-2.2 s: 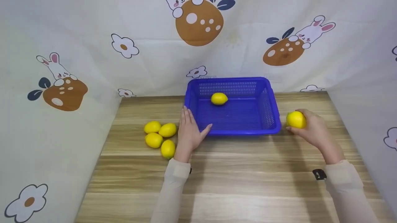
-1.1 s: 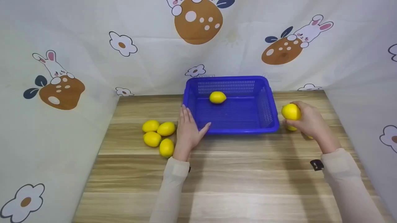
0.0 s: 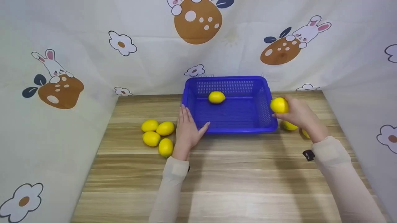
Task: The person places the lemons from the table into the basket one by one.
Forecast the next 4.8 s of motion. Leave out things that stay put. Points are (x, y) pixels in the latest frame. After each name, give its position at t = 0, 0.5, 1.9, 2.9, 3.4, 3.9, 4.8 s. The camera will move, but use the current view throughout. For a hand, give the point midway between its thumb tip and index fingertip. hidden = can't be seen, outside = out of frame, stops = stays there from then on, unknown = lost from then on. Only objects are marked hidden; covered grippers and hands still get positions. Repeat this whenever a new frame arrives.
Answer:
yellow lemon: (279, 105) (274, 103) (259, 99) (252, 98) (209, 106) stops
right hand: (274, 109) (269, 105) (254, 102) (248, 102) (249, 102) (252, 104) (259, 110)

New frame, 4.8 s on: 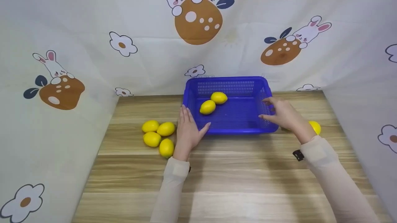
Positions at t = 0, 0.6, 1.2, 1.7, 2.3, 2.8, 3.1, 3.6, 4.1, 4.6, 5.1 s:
right hand: (259, 110) (264, 115) (269, 121) (275, 124) (283, 128) (292, 130) (296, 130) (303, 129) (309, 128) stops

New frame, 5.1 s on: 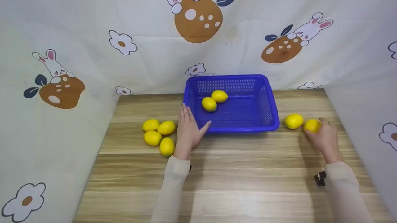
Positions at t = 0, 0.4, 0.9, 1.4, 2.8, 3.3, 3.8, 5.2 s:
right hand: (311, 125) (310, 125) (308, 125) (308, 125) (309, 126) (309, 126) (309, 127) (301, 125)

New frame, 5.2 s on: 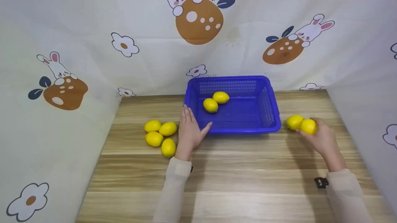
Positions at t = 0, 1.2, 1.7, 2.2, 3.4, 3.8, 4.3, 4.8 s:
yellow lemon: (308, 126) (302, 123) (300, 121) (297, 119) (287, 114) (285, 111) (281, 108) (277, 105)
right hand: (302, 127) (297, 123) (294, 121) (290, 119) (281, 114) (278, 112) (274, 109) (271, 106)

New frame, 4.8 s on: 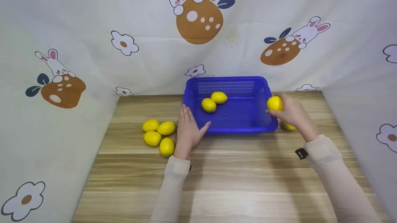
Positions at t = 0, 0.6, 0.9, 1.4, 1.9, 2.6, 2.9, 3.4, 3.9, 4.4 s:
yellow lemon: (275, 104) (269, 101) (268, 100) (264, 96) (259, 93) (254, 92) (253, 92) (230, 104) stops
right hand: (269, 105) (264, 103) (263, 102) (258, 98) (254, 96) (250, 95) (248, 95) (248, 94) (250, 96) (253, 100)

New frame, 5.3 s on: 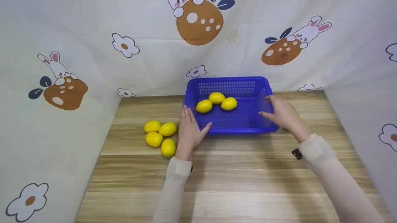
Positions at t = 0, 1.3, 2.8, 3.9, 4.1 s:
right hand: (261, 106) (274, 116) (286, 126) (293, 126) (293, 125)

